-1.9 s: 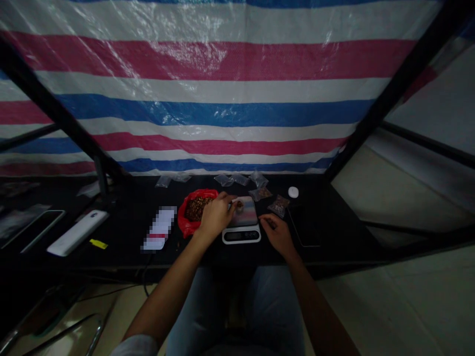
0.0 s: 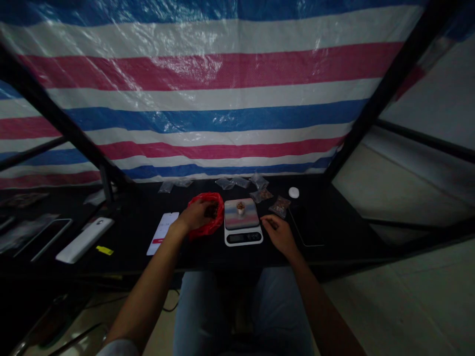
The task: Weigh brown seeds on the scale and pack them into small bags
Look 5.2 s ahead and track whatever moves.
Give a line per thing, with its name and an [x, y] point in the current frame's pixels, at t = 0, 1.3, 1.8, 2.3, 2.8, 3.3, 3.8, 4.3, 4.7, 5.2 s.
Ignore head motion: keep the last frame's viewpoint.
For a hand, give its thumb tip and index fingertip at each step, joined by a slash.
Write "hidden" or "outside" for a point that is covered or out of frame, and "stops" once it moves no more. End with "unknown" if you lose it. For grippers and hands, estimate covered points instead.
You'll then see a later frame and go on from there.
left hand: [210, 219]/[215, 206] [207, 213]/[213, 214] [235, 202]/[240, 203] [240, 206]/[245, 208] [242, 207]/[248, 208] [241, 207]/[246, 208] [241, 203]/[248, 208] [241, 203]/[253, 201] [240, 200]/[248, 192] [243, 205]/[250, 192]
right hand: [263, 220]/[259, 221] [263, 220]/[259, 221] [263, 220]/[259, 221] [262, 220]/[259, 220] [266, 226]/[262, 222] [269, 234]/[264, 232] [256, 219]/[252, 218] [252, 206]/[249, 203] [241, 202]/[240, 198] [250, 198]/[245, 198]

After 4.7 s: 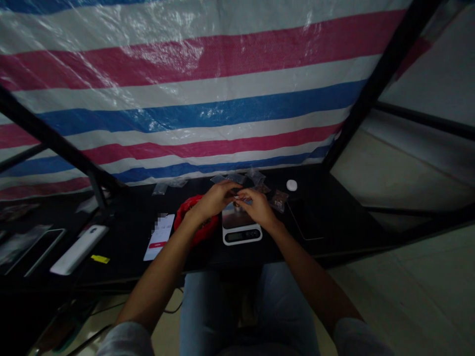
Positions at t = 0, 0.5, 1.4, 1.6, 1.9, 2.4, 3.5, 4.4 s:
left hand: [235, 198]/[243, 189] [239, 202]/[245, 189] [224, 205]/[228, 206] [231, 199]/[235, 199] [236, 200]/[241, 196] [233, 203]/[239, 193] [215, 209]/[218, 209] [237, 199]/[239, 200]
right hand: [237, 200]/[235, 196] [245, 195]/[240, 196] [251, 190]/[245, 193] [252, 193]/[247, 196] [245, 189]/[241, 192] [241, 202]/[236, 203] [251, 201]/[248, 204] [254, 203]/[251, 205]

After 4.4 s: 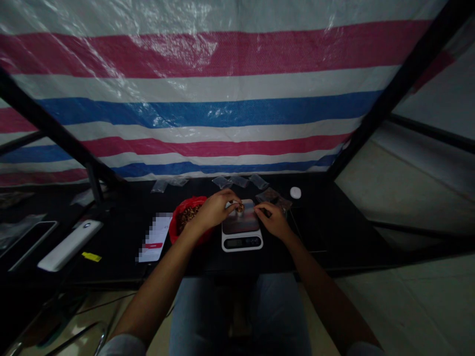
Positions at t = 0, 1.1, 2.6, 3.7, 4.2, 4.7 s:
small clear cup: [240, 210] [240, 210] [241, 210] [228, 217] [225, 218] [217, 222]
small clear zip bag: hidden [264, 194] [212, 226] [215, 229] stops
left hand: [239, 204]/[242, 205] [224, 219]/[230, 218] [220, 228]/[212, 217] [224, 232]/[219, 217] stops
right hand: [256, 209]/[253, 211] [268, 193]/[268, 196] [242, 219]/[242, 206] [229, 224]/[226, 216] [225, 222]/[221, 218] [220, 221]/[213, 222]

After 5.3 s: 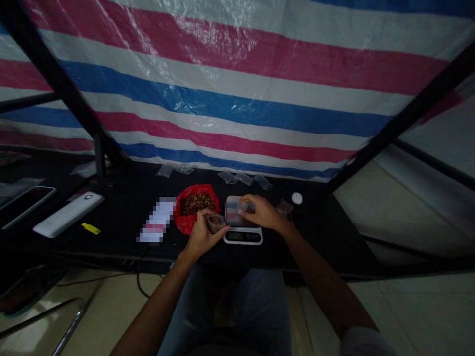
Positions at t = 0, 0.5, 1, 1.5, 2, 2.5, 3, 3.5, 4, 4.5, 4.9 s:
small clear zip bag: [215, 222] [222, 228] [236, 235] [236, 240] [240, 248] [238, 256] [251, 251] [268, 197] stops
left hand: [225, 226]/[212, 214] [233, 230]/[220, 211] [230, 229]/[234, 229] [234, 232]/[234, 232] [241, 239]/[241, 241] [241, 250]/[241, 252] [233, 233]/[237, 234] [205, 188]/[203, 186] [205, 184]/[207, 177] [209, 210]/[212, 209] [207, 210]/[213, 210]
right hand: [243, 213]/[238, 203] [232, 232]/[231, 234] [248, 228]/[247, 231] [247, 235]/[246, 237] [245, 239]/[245, 243] [245, 252]/[247, 257] [258, 246]/[259, 249] [271, 205]/[269, 201] [268, 220]/[265, 215] [267, 221]/[263, 218] [267, 221]/[263, 219]

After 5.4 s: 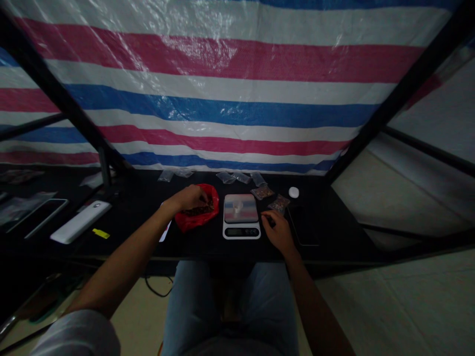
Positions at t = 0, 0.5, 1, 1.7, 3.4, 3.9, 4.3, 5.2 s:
left hand: [204, 203]/[208, 206] [213, 198]/[219, 200] [235, 201]/[240, 206] [236, 206]/[245, 202] [220, 196]/[225, 197] [205, 216]/[210, 210] [204, 210]/[210, 211] [204, 206]/[210, 207]
right hand: [263, 216]/[260, 216] [264, 216]/[260, 216] [264, 216]/[260, 216] [264, 216]/[261, 216] [266, 217]/[260, 215] [242, 195]/[238, 194] [244, 187]/[244, 189] [252, 182]/[250, 188]

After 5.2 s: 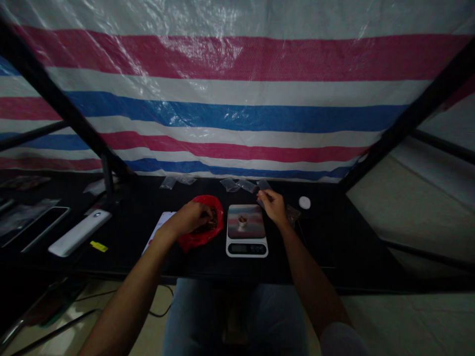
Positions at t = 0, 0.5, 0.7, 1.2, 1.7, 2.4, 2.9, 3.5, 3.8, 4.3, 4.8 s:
left hand: [206, 218]/[213, 219] [240, 215]/[247, 220] [241, 217]/[247, 222] [245, 219]/[253, 219] [224, 213]/[228, 211] [234, 210]/[236, 212] [196, 225]/[201, 220] [208, 228]/[214, 221] [205, 224]/[212, 223] [237, 214]/[243, 215] [243, 218]/[249, 220]
right hand: [258, 192]/[256, 198] [255, 195]/[254, 202] [254, 195]/[254, 203] [252, 196]/[255, 206] stops

